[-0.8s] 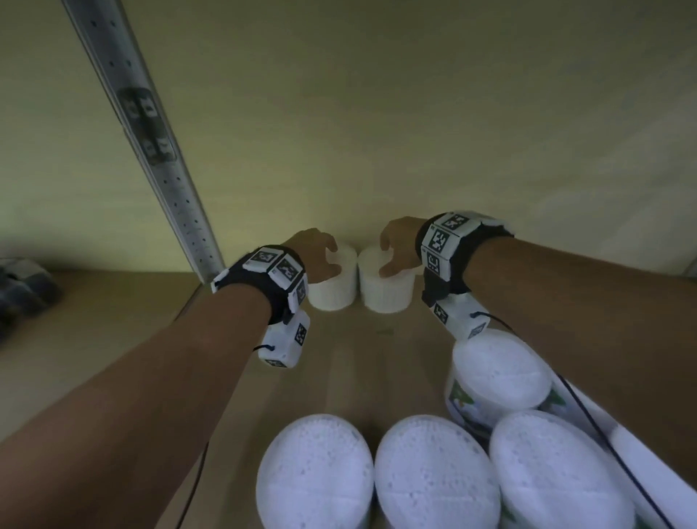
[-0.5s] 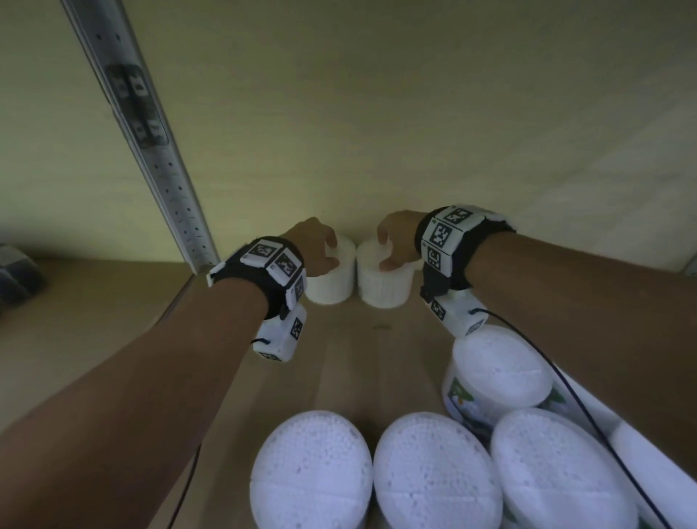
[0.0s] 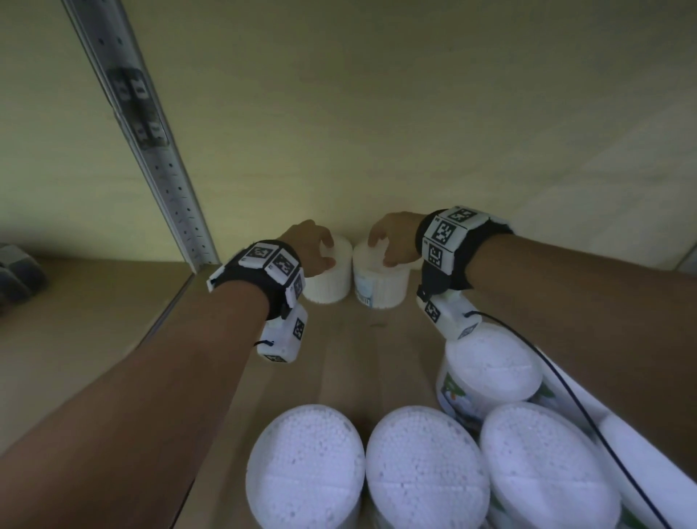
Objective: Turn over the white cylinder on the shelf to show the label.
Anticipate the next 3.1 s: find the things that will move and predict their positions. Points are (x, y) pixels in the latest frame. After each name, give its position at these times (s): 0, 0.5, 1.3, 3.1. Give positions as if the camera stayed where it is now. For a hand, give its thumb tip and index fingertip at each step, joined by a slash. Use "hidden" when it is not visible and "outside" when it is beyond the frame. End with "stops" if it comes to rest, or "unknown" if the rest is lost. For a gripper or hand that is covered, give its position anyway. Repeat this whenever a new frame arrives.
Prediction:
left hand: (333, 258)/(327, 243) (333, 260)/(327, 244) (333, 260)/(329, 245) (314, 248)/(325, 237)
right hand: (384, 256)/(374, 240) (369, 261)/(383, 240) (367, 261)/(381, 242) (376, 265)/(376, 237)

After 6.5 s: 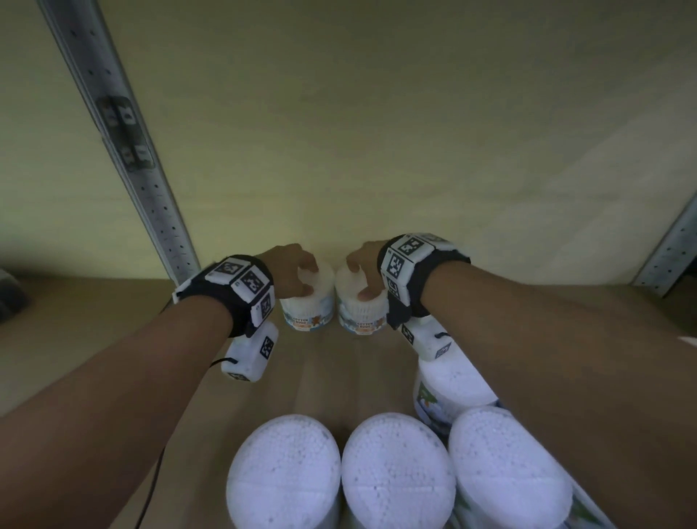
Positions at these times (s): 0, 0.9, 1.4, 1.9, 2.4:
white cylindrical cotton bud tub: (308, 299) (295, 374) (297, 387) (295, 392) hidden
white cylindrical cotton bud tub: hidden (360, 357) (366, 384) (373, 401) (392, 431)
left hand: (314, 286)/(315, 265) (298, 368)/(305, 331) (298, 390)/(304, 350) (300, 368)/(309, 327) (376, 409)/(357, 355)

